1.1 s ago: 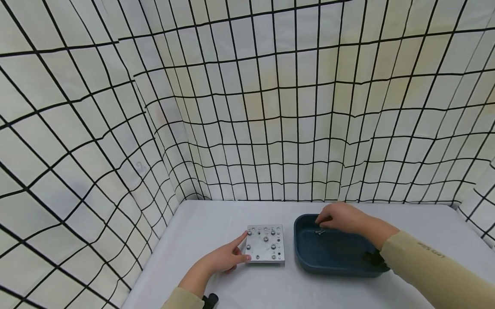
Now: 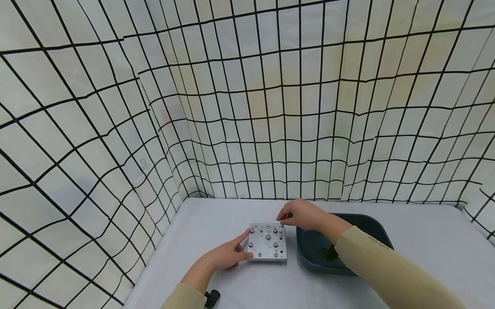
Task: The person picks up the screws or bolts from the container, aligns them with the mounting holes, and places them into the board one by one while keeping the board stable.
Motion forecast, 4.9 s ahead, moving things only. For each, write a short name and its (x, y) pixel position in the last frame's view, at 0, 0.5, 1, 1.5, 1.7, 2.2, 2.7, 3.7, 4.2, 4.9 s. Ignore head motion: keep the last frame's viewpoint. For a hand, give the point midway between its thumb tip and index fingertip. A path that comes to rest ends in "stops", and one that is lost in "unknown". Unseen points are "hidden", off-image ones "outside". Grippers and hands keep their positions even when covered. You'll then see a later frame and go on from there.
small silver screw: (282, 225) (268, 227) (261, 229) (259, 229) (259, 228) hidden hidden (261, 231) stops
right hand: (270, 222) (257, 225) (252, 227) (249, 229) (249, 229) (250, 233) (249, 232) (253, 222) (274, 223) (310, 228)

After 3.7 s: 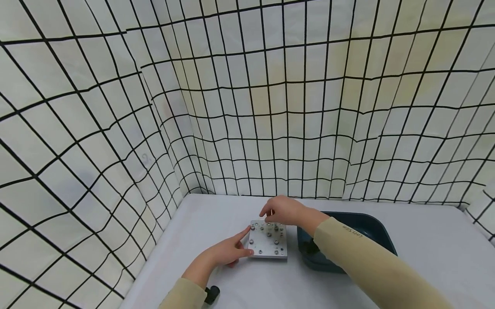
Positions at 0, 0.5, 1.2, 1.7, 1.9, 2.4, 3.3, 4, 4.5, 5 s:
right hand: (254, 219) (275, 220) (311, 227) (313, 232) (315, 234) (315, 234) (316, 236) (320, 237) (319, 235) (317, 233)

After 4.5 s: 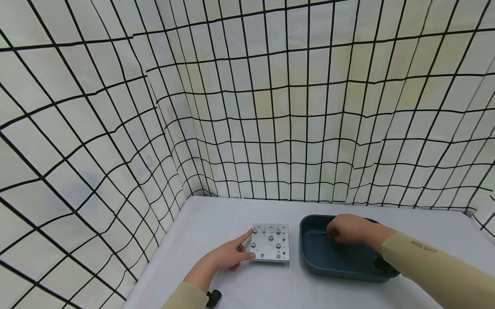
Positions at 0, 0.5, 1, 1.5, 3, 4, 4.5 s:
small silver screw: hidden hidden (326, 229) (308, 225) (261, 223) (257, 228) (257, 228)
right hand: (321, 239) (320, 237) (312, 227) (296, 221) (250, 219) (248, 227) (248, 227)

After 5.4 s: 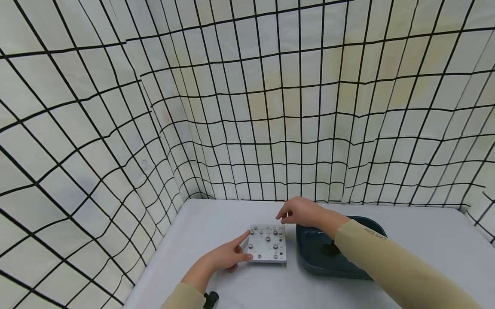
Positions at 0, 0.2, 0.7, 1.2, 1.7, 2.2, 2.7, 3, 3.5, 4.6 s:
right hand: (269, 221) (284, 225) (310, 228) (313, 233) (310, 236) (311, 238) (311, 239) (311, 239) (312, 238) (312, 228)

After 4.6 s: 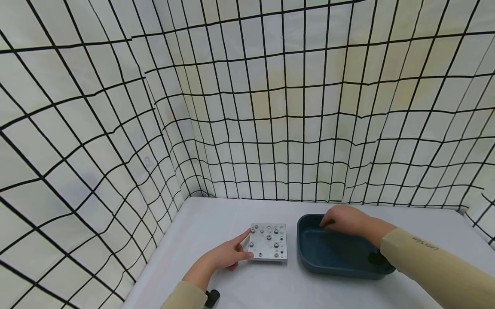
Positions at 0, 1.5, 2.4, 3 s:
small silver screw: (324, 227) (270, 224) (267, 226) (267, 227)
right hand: (313, 228) (260, 222) (258, 227) (257, 228)

